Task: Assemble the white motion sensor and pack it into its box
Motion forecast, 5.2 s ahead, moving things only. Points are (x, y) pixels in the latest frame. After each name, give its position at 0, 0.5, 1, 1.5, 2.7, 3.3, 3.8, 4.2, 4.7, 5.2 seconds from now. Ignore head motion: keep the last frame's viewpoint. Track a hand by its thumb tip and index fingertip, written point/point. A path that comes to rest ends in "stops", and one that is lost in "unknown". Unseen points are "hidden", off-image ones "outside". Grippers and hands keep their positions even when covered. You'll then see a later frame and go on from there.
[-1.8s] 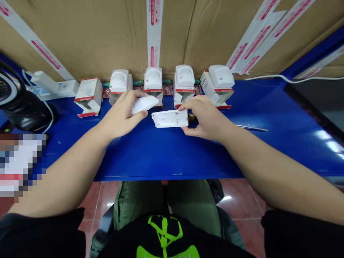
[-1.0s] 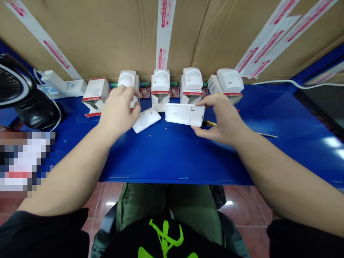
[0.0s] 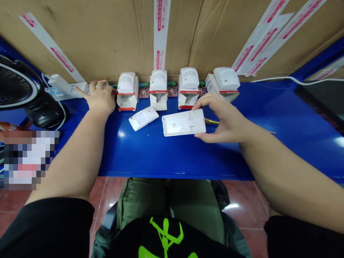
white sensor back plate: (184, 123) (184, 122) (183, 126) (179, 135) (178, 138) stops
red circuit board with green battery: hidden (101, 77) (66, 49) (148, 81) (174, 117) (179, 124) (180, 134) (177, 136) stops
left hand: (119, 95)/(118, 97) (89, 74)/(94, 76) (52, 62)/(55, 56) (134, 82)/(135, 67) (157, 118)/(158, 118) (164, 128)/(168, 122) (164, 152)/(172, 127) (165, 150)/(175, 128) (165, 149)/(173, 134) (165, 148)/(173, 134)
right hand: (192, 132)/(190, 114) (193, 132)/(188, 114) (191, 136)/(189, 118) (188, 148)/(186, 130) (187, 131)/(180, 115) (183, 135)/(185, 125) (188, 141)/(187, 136) (183, 142)/(181, 138) (181, 142)/(178, 140) (179, 145)/(178, 139)

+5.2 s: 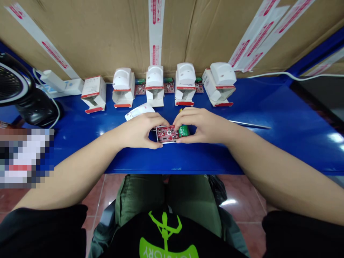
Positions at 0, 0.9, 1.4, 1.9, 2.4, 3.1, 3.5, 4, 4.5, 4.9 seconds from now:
white sensor back plate: (173, 134) (172, 135) (172, 134) (172, 136) (172, 136) (172, 136) (171, 135) (173, 127) (170, 122) (168, 116)
red circuit board with green battery: (172, 133) (172, 132) (172, 133) (172, 134) (172, 134) (172, 134) (172, 134) (175, 128) (170, 123) (168, 117)
left hand: (161, 145)/(169, 130) (167, 136)/(171, 138) (166, 137)/(171, 140) (169, 144)/(169, 140) (168, 145)/(171, 138) (169, 145)/(169, 138) (170, 144)/(168, 137) (174, 137)/(168, 133) (169, 124)/(174, 116) (168, 120)/(171, 105)
right hand: (175, 141)/(175, 135) (184, 136)/(177, 135) (182, 139)/(176, 133) (182, 140)/(176, 132) (181, 140)/(176, 131) (182, 139)/(176, 130) (182, 137)/(180, 131) (180, 128)/(186, 126) (178, 122)/(180, 116) (176, 118)/(172, 110)

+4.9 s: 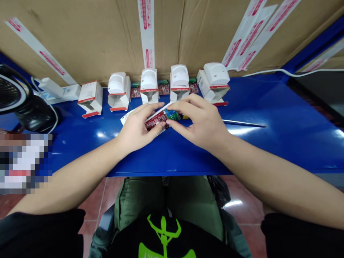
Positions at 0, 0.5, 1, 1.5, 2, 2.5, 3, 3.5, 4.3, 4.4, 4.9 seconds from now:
white sensor back plate: (161, 118) (161, 120) (162, 124) (165, 122) (163, 121) (161, 123) (162, 124) (168, 131) (174, 137) stops
red circuit board with green battery: (161, 119) (161, 120) (162, 122) (165, 121) (163, 121) (161, 123) (162, 123) (168, 130) (174, 137) stops
tiny silver screw: hidden hidden hidden hidden hidden hidden hidden hidden (140, 134) (141, 133) (163, 126)
left hand: (162, 123)/(164, 107) (164, 125)/(164, 115) (164, 128)/(164, 118) (171, 129)/(166, 117) (169, 123)/(169, 115) (169, 124)/(167, 119) (165, 136)/(167, 118) (161, 135)/(165, 109) (138, 134)/(141, 135) (138, 133)/(139, 136) (161, 125)/(161, 127)
right hand: (169, 120)/(164, 112) (174, 118)/(167, 113) (170, 120)/(159, 116) (166, 120)/(166, 100) (163, 120)/(171, 114) (161, 125)/(165, 116) (163, 123)/(165, 116) (173, 131)/(166, 119) (180, 139)/(180, 132) (181, 140)/(181, 133) (171, 125)/(172, 127)

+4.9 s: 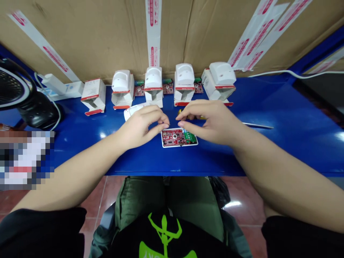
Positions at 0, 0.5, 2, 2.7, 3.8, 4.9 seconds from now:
white sensor back plate: (180, 138) (180, 138) (177, 132) (173, 129) stops
red circuit board with green battery: (179, 137) (179, 137) (178, 132) (173, 128) stops
left hand: (166, 124)/(166, 126) (175, 129)/(170, 127) (174, 145)/(167, 119) (176, 142)/(164, 116) stops
right hand: (176, 125)/(177, 126) (169, 131)/(176, 129) (174, 128)/(174, 132) (174, 126)/(172, 132) (171, 126)/(171, 132) (171, 127)/(170, 132)

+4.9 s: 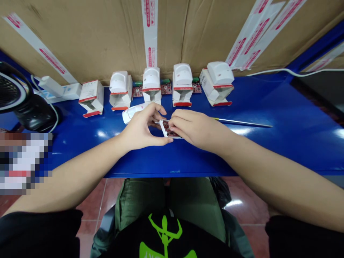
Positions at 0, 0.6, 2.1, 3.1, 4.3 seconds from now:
screwdriver with black and yellow handle: (225, 120) (225, 120) (250, 61) (187, 59) (174, 65)
left hand: (174, 144)/(163, 118) (172, 143)/(161, 116) (165, 143)/(168, 131) (165, 143)/(168, 134) (165, 143)/(168, 134)

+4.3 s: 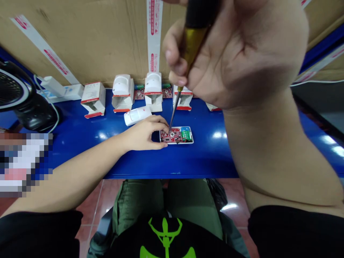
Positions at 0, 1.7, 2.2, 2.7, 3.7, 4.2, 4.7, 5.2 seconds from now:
white sensor front cover: (138, 115) (138, 115) (138, 115) (138, 115) (154, 113) (160, 106) (167, 119) (165, 120)
white sensor back plate: (176, 135) (176, 136) (176, 136) (176, 136) (176, 135) (175, 132) (167, 129) (165, 130)
screwdriver with black and yellow handle: (183, 75) (185, 74) hidden hidden (180, 116) stops
left hand: (166, 145)/(169, 137) (166, 144)/(168, 137) (166, 144)/(169, 137) (167, 144)/(170, 131) (154, 122)/(152, 103) (153, 113)/(156, 103) (162, 130)/(162, 113) (163, 134)/(164, 115)
right hand: outside/(163, 4) outside/(160, 17) unknown

